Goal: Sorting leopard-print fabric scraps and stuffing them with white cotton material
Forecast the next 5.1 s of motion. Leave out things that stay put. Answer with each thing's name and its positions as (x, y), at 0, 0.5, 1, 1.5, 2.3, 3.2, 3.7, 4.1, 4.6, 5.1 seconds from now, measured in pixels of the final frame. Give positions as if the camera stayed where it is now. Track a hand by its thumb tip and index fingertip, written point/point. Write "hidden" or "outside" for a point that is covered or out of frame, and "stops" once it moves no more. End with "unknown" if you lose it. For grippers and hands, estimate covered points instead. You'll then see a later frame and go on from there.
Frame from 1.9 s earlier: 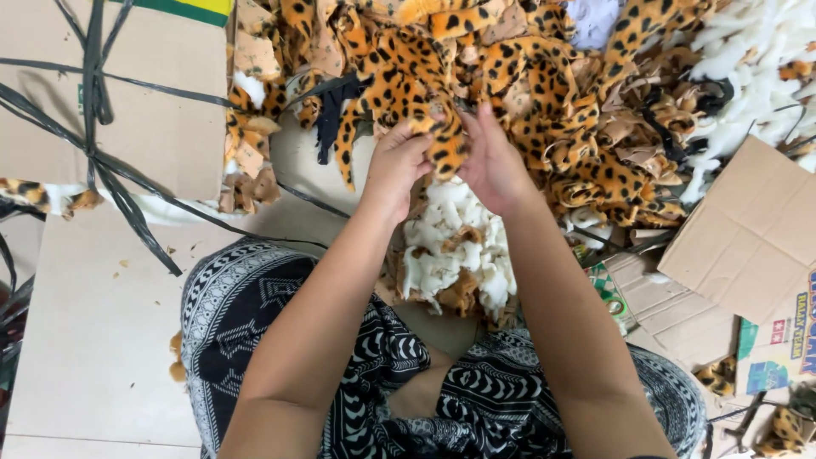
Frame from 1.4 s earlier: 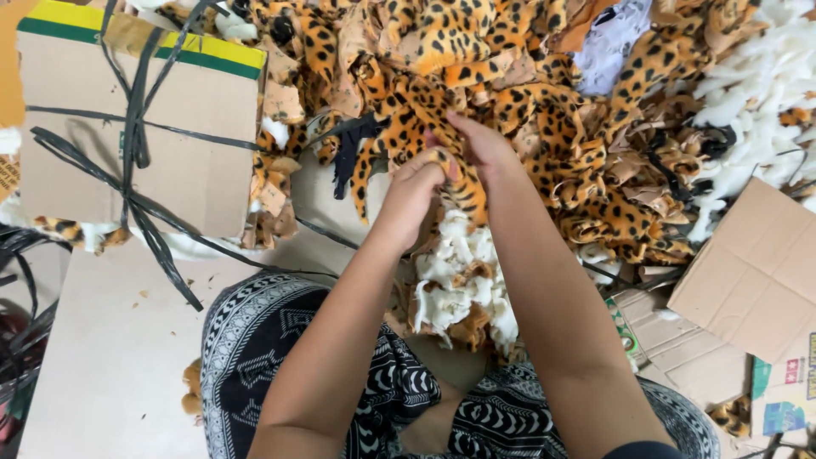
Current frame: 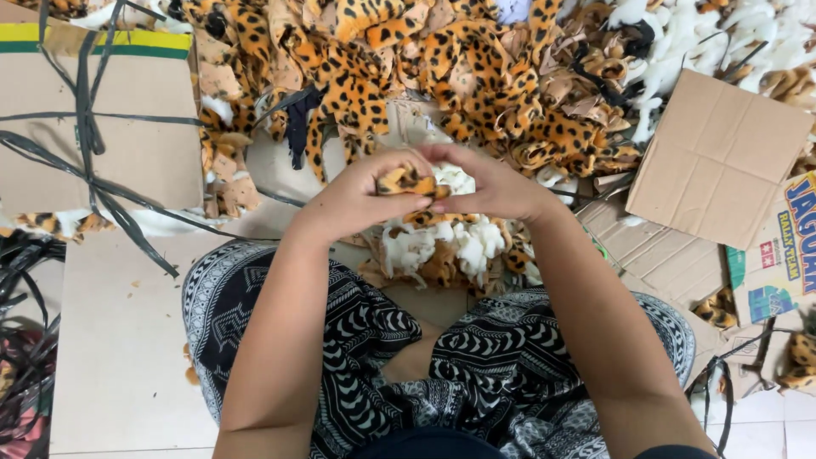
long leopard-print fabric strip: (408, 182) (479, 180) (456, 185) (407, 175) (414, 178) (433, 181) (413, 192) stops
tapered leopard-print fabric strip: hidden hidden hidden hidden hidden hidden (390, 31) (387, 34) (435, 18) outside
left hand: (422, 203)/(422, 191) (451, 229)/(432, 240) (426, 255)/(425, 228) (385, 228)/(381, 232) (408, 146)/(411, 138) (430, 166)/(427, 134) (430, 232)/(409, 247) (439, 231)/(418, 240) (428, 92)/(445, 116) (531, 150)/(602, 170)
right hand: (425, 210)/(414, 154) (503, 137)/(493, 97) (492, 72)/(496, 74) (429, 83)/(425, 89) (473, 161)/(495, 135) (434, 179)/(448, 141) (419, 58)/(408, 41) (410, 45)/(401, 40) unknown

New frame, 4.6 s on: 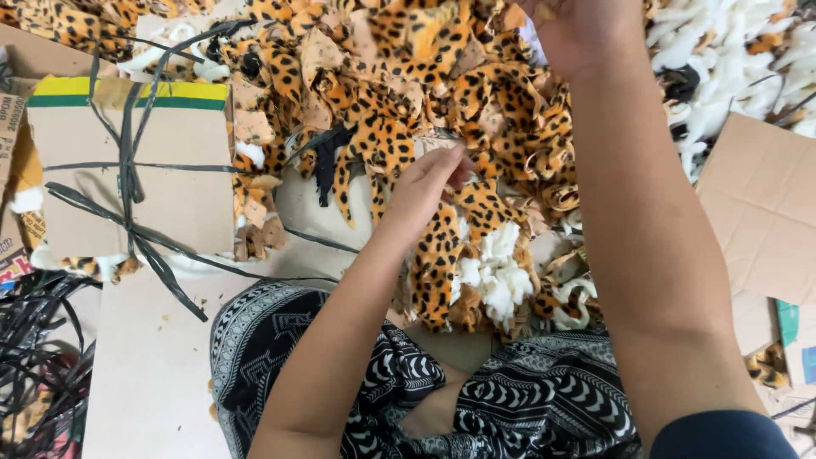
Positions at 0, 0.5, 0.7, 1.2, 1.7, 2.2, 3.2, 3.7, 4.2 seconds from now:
tapered leopard-print fabric strip: (467, 82) (659, 96) (744, 163) (540, 258) (547, 229) (547, 263) (599, 290) (618, 269) (620, 258)
green-handled scissors: (622, 305) (622, 305) (622, 305) (622, 305) (622, 305) (622, 305) (622, 305) (623, 311) (699, 196)
white cotton strand: hidden hidden hidden (647, 420) (647, 420) (647, 420) (647, 420) (647, 420) (770, 282)
left hand: (457, 151)/(473, 173) (570, 244)/(647, 260) (625, 297)/(567, 327) (476, 154)/(504, 127) (522, 208)/(530, 188) (544, 244)/(564, 215) (609, 269)/(616, 238) (633, 282)/(620, 248) (633, 247)/(620, 235)

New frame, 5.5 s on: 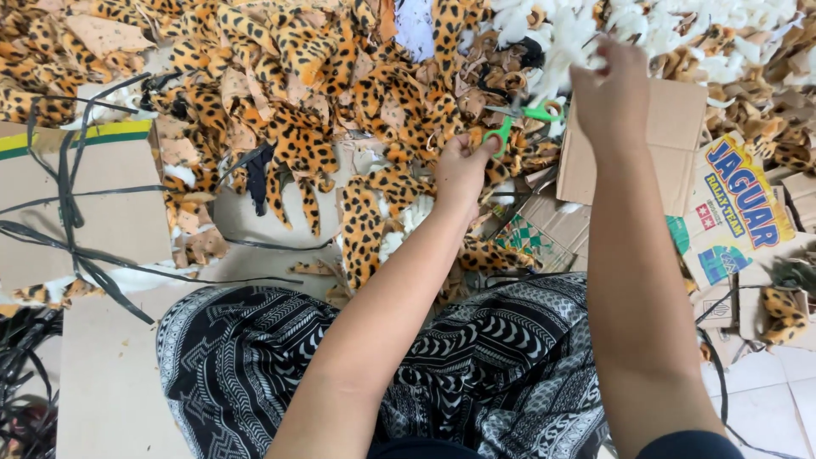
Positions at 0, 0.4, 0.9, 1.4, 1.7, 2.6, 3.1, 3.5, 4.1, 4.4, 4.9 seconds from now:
tapered leopard-print fabric strip: (477, 143) (475, 139) (498, 123) (529, 129) (521, 127) (504, 129) (471, 133) (414, 160) (392, 226) stops
green-handled scissors: (513, 116) (511, 113) (523, 132) (537, 143) (530, 142) (494, 231) stops
left hand: (498, 136)/(480, 136) (488, 141)/(477, 138) (494, 124)/(489, 106) (516, 124)/(522, 106) (512, 113)/(512, 115) (513, 103)/(511, 100) (458, 117)/(460, 99) (337, 135)/(331, 111) (383, 166)/(388, 163) stops
right hand: (576, 67)/(598, 44) (521, 126)/(536, 103) (527, 144)/(519, 148) (567, 169)/(531, 155) (552, 170)/(518, 153) (516, 172)/(519, 157) (505, 118)/(526, 85) (465, 182)/(479, 189) (411, 286)/(419, 283) (397, 285)/(410, 281) (404, 278)/(417, 285)

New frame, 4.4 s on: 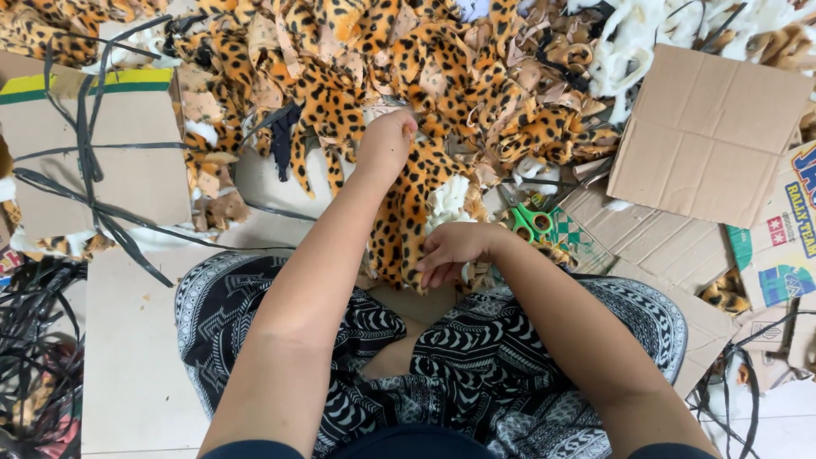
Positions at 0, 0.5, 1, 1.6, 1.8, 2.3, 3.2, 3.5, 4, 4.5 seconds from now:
tapered leopard-print fabric strip: (416, 204) (414, 207) (394, 231) (385, 220) (385, 220) (385, 220) hidden hidden hidden hidden
leopard-print fabric scrap: hidden hidden hidden hidden (439, 52) (426, 22) (427, 202) (417, 202) (407, 198) (420, 190)
left hand: (406, 135)/(415, 134) (410, 138)/(416, 126) (393, 198)/(389, 166) (406, 152)/(384, 120) (413, 107)/(396, 90) (376, 51)/(428, 69) (437, 142)/(434, 131) (397, 147)/(399, 125) (402, 194)/(395, 154) (400, 103)/(408, 102)
right hand: (414, 271)/(428, 268) (422, 263)/(435, 271) (393, 230)/(394, 182) (430, 111)/(423, 79) (448, 66)/(450, 52) (437, 11)/outside (429, 268)/(448, 251) (426, 180)/(433, 158) (408, 175)/(422, 147) (444, 86)/(441, 82)

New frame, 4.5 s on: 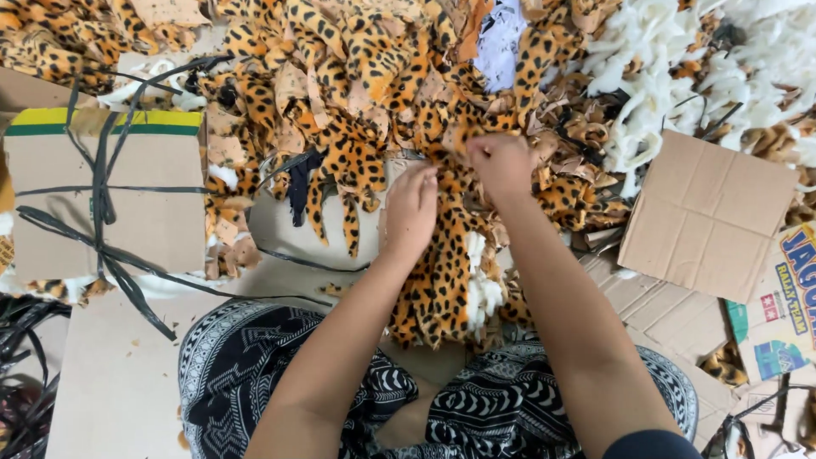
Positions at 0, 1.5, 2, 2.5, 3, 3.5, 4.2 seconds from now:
small leopard-print fabric scrap: (462, 140) (467, 256) (473, 254) (473, 254) hidden hidden hidden
rounded leopard-print fabric scrap: hidden hidden hidden (478, 131) (486, 235) (458, 142) hidden
oblong leopard-print fabric scrap: hidden hidden hidden hidden hidden (491, 143) (534, 111)
left hand: (436, 172)/(438, 168) (468, 271)/(464, 269) (477, 216)/(479, 213) (432, 150)/(486, 175) (493, 228)/(473, 199) (455, 159)/(437, 141) (541, 177)/(513, 126)
right hand: (471, 154)/(468, 149) (476, 229)/(474, 222) (498, 140)/(491, 131) (494, 149)/(512, 127) (524, 199)/(499, 214) (499, 154)/(493, 135) (568, 102)/(569, 104)

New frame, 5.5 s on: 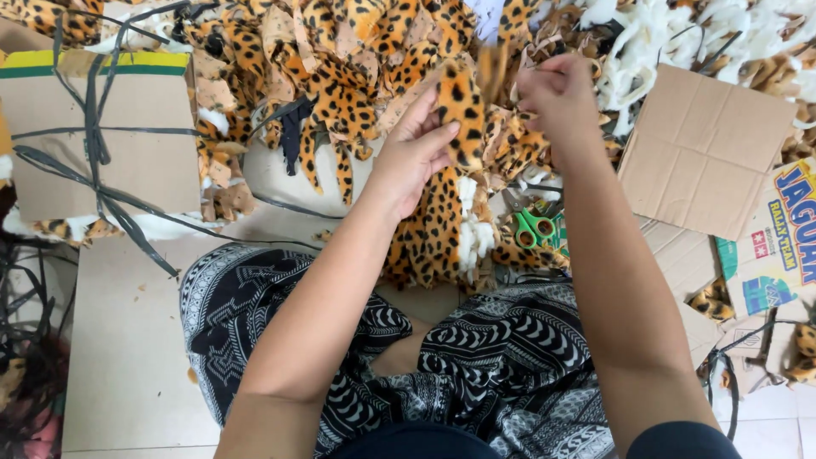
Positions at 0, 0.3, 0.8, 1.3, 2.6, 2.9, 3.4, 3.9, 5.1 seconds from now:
oblong leopard-print fabric scrap: (462, 112) (480, 188) (474, 217) (473, 216) (469, 212) (458, 223) (445, 223) (474, 225) (474, 225)
square brown cardboard sheet: (708, 150) (708, 150) (708, 150) (708, 150) (708, 150) (708, 150) (708, 150) (708, 150) (519, 61)
left hand: (459, 128)/(443, 81) (478, 221)/(462, 189) (470, 275)/(453, 256) (437, 217)/(436, 213) (458, 231)/(446, 235) (439, 209)/(433, 176) (431, 212)/(429, 180) (475, 189)/(475, 164) (468, 116)/(455, 108)
right hand: (522, 76)/(546, 68) (487, 129)/(477, 123) (477, 172)/(486, 145) (486, 184)/(486, 179) (467, 171)/(475, 163) (466, 170)/(469, 153) (437, 201)/(451, 171) (510, 156)/(530, 142) (544, 170)/(542, 158)

